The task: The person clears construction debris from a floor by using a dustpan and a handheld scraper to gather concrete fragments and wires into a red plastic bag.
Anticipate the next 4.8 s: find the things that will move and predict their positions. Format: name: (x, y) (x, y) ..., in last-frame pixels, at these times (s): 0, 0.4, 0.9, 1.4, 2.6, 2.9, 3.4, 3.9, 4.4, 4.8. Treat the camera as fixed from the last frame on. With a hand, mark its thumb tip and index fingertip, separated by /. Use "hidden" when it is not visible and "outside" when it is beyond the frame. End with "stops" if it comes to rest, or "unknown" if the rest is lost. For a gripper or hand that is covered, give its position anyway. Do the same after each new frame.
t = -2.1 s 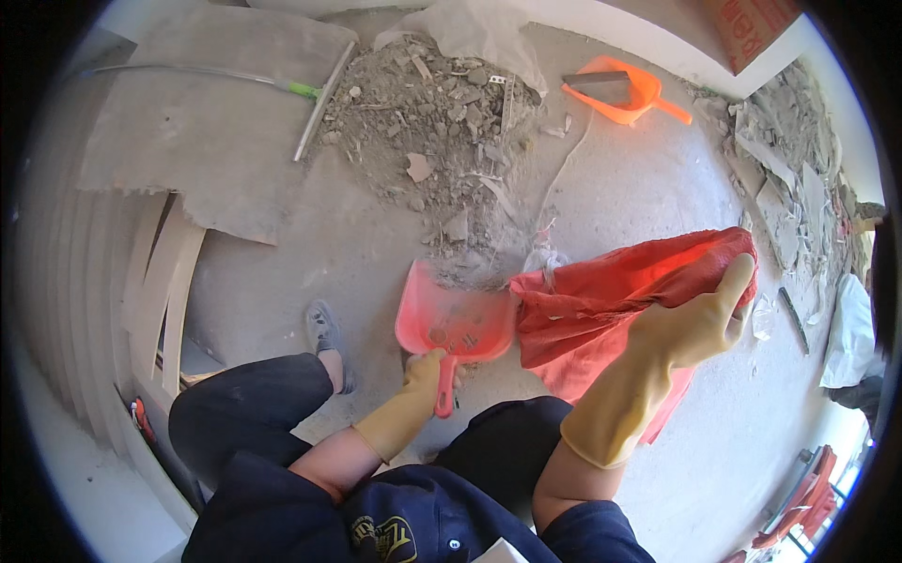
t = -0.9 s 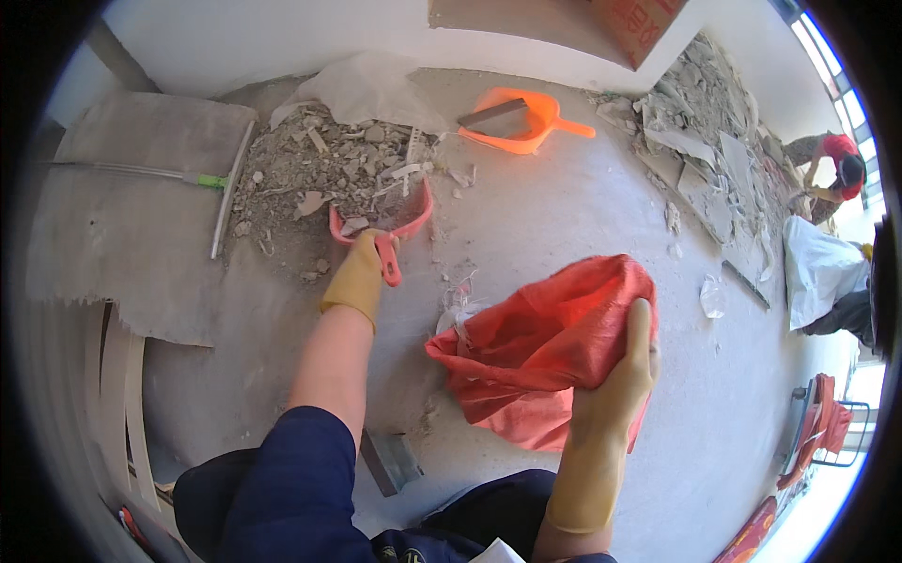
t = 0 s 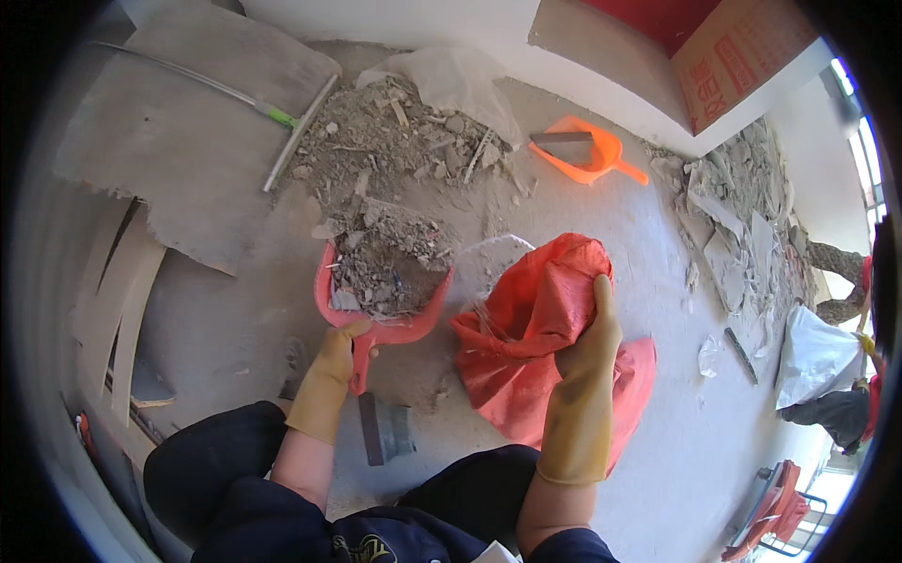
red dustpan: (383, 289) (437, 310) (525, 371) (548, 393) (512, 383) (518, 386) (509, 395) (500, 389) (503, 316) (596, 306)
red woven sack: (536, 338) (536, 365) (616, 374) (654, 438) (559, 392) (572, 402) (571, 404) (565, 399) (577, 405) (573, 388)
left hand: (369, 322)/(372, 326) (398, 342)/(401, 344) (476, 384)/(474, 378) (495, 399)/(519, 370) (459, 392)/(461, 374) (464, 399)/(461, 376) (456, 392)/(452, 386) (457, 391)/(452, 381) (462, 292)/(454, 291) (590, 315)/(597, 301)
right hand: (606, 278)/(581, 266) (601, 271)/(588, 254) (662, 332)/(630, 314) (669, 358)/(664, 348) (621, 333)/(618, 327) (662, 354)/(648, 336) (657, 373)/(652, 367) (639, 370)/(627, 365) (650, 326)/(642, 323) (689, 288)/(683, 285)

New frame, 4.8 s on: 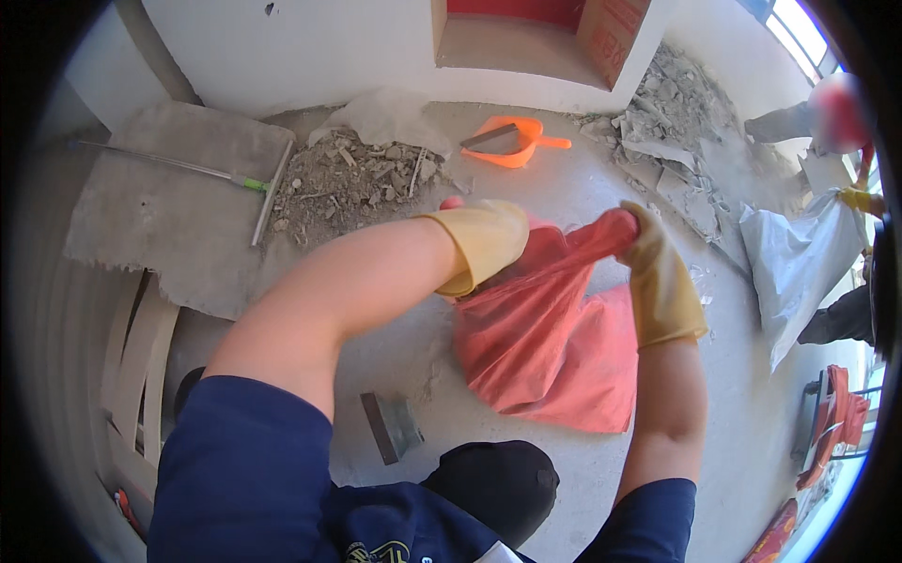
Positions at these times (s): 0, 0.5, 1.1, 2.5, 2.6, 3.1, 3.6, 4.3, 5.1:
red dustpan: (528, 246) (560, 250) (353, 226) (322, 271) stops
red woven sack: (547, 335) (552, 346) (552, 345) (558, 355) (554, 354) (568, 378) (534, 360) (483, 319) (464, 299)
wide handheld scraper: (390, 426) (390, 426) (390, 426) (406, 423) (405, 446) (468, 269) (507, 263) (426, 215) (426, 215)
crumpled whitish rag: hidden hidden hidden (533, 302) (533, 302) (533, 302) (533, 302) (453, 374) hidden
left hand: (525, 254)/(532, 244) (513, 255)/(534, 243) (307, 230)/(304, 225) (406, 448)/(428, 447) (402, 439)/(419, 436) (463, 262)/(466, 261) (512, 268)/(506, 263) (439, 366)/(457, 343) (436, 368)/(433, 372)
right hand: (619, 207)/(616, 209) (628, 246)/(619, 256) (638, 282)/(654, 260) (616, 386)/(624, 413) (617, 386)/(625, 413) (651, 469)/(649, 479) (553, 480)/(553, 491) (433, 435)/(439, 435) (394, 377)/(394, 381)

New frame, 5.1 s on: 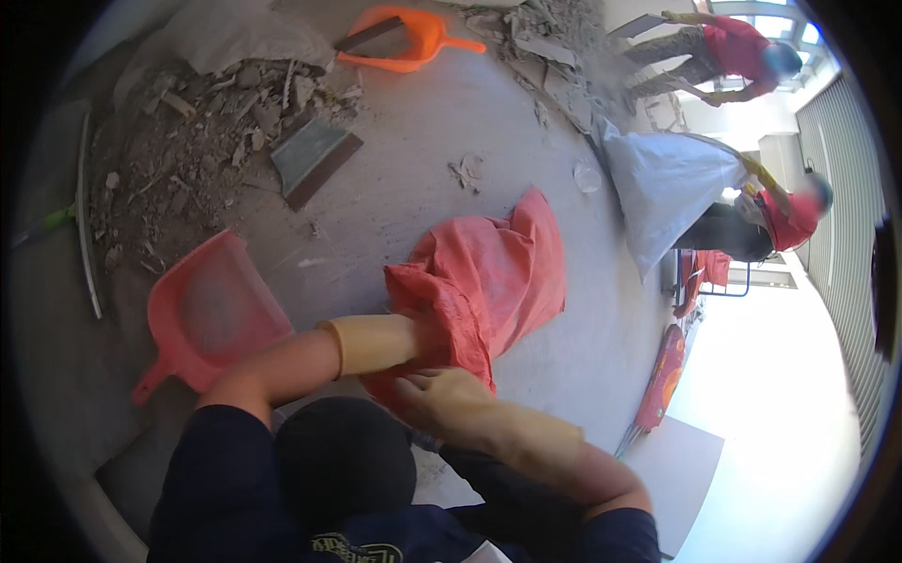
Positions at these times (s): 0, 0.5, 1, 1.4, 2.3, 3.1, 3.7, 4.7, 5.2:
red dustpan: (216, 312) (216, 312) (216, 312) (216, 312) (193, 326) (178, 328) (174, 220) (172, 143) (185, 224)
red woven sack: (476, 289) (483, 291) (485, 273) (508, 239) (492, 211) stops
left hand: (425, 351)/(421, 355) (402, 339)/(398, 341) (420, 323)/(416, 320) (449, 270)/(444, 264) (176, 386)/(154, 377) (183, 375)/(171, 370) (167, 250)/(183, 258) (175, 169)/(190, 183) (195, 265)/(204, 279)
right hand: (417, 396)/(413, 396) (493, 344)/(504, 342) (466, 332)/(506, 322) (502, 263)/(534, 260) (518, 242)/(520, 221) (481, 242)/(479, 227) (253, 247)/(261, 248) (203, 157)/(197, 161) (228, 258)/(228, 262)

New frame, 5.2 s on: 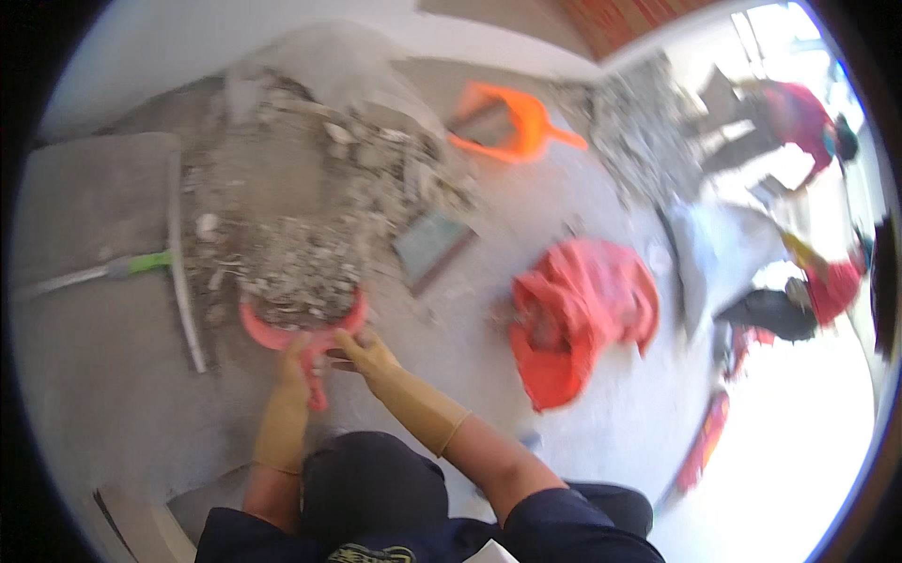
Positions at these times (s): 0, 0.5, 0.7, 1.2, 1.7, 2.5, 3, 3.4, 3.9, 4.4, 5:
red dustpan: (303, 293) (346, 354) (356, 357) (347, 361) (438, 335) (501, 349) (517, 345) hidden hidden hidden (324, 356)
red woven sack: (581, 312) (581, 312) (589, 304) (582, 302) (582, 309) (578, 300) (598, 298) (597, 310) (632, 333) (642, 317) (616, 304)
left hand: (313, 334)/(320, 347) (317, 387)/(317, 402) (321, 380)/(324, 393) (325, 384)/(322, 347) (404, 355)/(406, 370) (497, 337)/(497, 344) (522, 319)/(517, 322) (487, 296)/(478, 289) (511, 235)/(501, 221) (609, 279)/(600, 261) (293, 433)/(254, 434)
right hand: (348, 333)/(344, 333) (557, 326)/(572, 302) (569, 303)/(571, 297) (545, 311)/(580, 273) (564, 304)/(557, 290) (519, 321)/(510, 318) (557, 297)/(552, 303) (544, 244)/(529, 250) (675, 266)/(656, 259) (694, 252)/(671, 247) (626, 219)/(615, 215)

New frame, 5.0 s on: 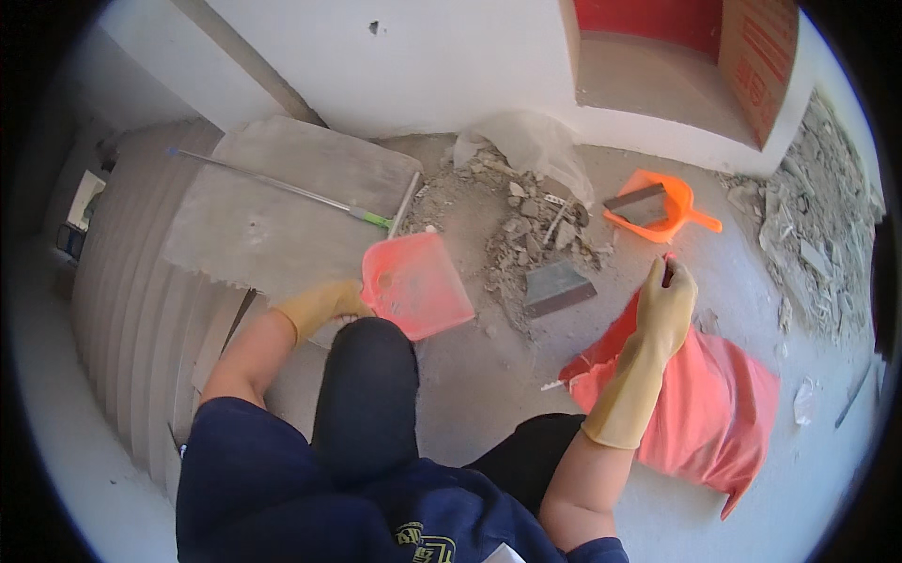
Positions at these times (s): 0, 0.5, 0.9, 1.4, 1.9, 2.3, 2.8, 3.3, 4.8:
red dustpan: (416, 286) (469, 230) (503, 243) (526, 275) (532, 292) (572, 315) (654, 366) (651, 375) (598, 390)
red woven sack: (691, 401) (685, 352) stops
long-handled floor squeegee: (374, 218) (374, 218) (374, 218) (387, 232) (381, 179) (397, 176) (568, 175) (656, 219) (672, 265)
left hand: (375, 320)/(359, 312) (441, 277)/(438, 278) (391, 238)/(393, 236) (334, 199)/(338, 209) (337, 131)/(339, 133) (401, 94)/(408, 95) (582, 52)/(584, 74) (671, 111)/(662, 122) (548, 294)/(556, 266)
right hand: (655, 257)/(664, 263) (472, 267)/(477, 293) (506, 285)/(510, 285) (525, 314)/(532, 312) (534, 331)/(540, 331) (590, 358)/(592, 367) (652, 398)/(653, 395) (643, 433)/(657, 425) (598, 436)/(609, 435)

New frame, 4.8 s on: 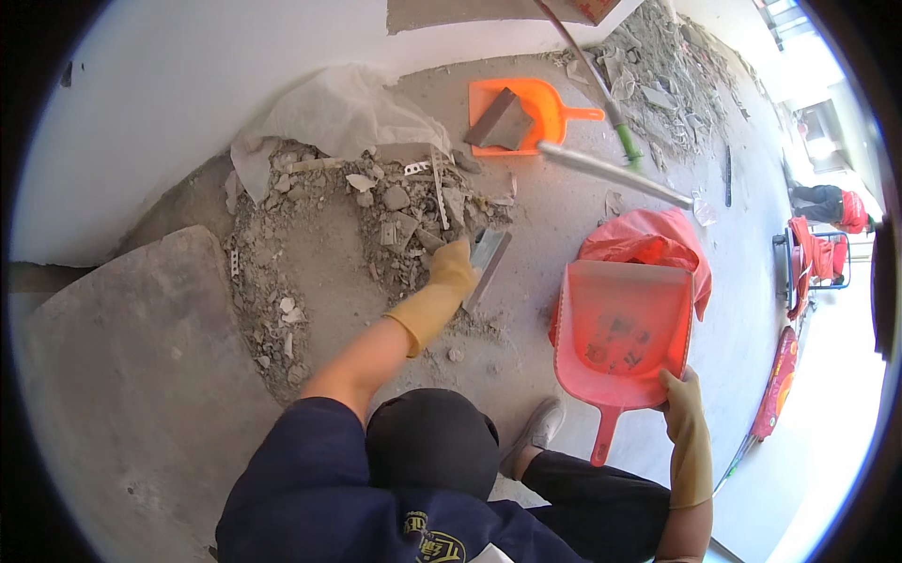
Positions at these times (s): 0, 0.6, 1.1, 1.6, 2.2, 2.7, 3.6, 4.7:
red dustpan: (623, 335) (617, 326) (596, 344) (550, 306) (483, 282) (515, 280) (533, 293) (500, 350)
wide handheld scraper: (486, 265) (459, 279) (452, 340) (236, 344) (318, 284) (287, 373) (226, 278) (250, 257)
left hand: (482, 274)/(463, 238) (436, 289)/(432, 284) (423, 343)/(424, 339) (265, 366)/(253, 366) (332, 318)/(317, 313) (308, 402)/(298, 403) (244, 298)/(238, 296) (265, 277)/(258, 273)
right hand: (664, 371)/(659, 360) (660, 362)/(654, 348) (649, 365)/(639, 351) (609, 314)/(599, 304) (545, 276)/(534, 268) (571, 278)/(561, 272) (592, 297)/(582, 289) (546, 350)/(539, 348)

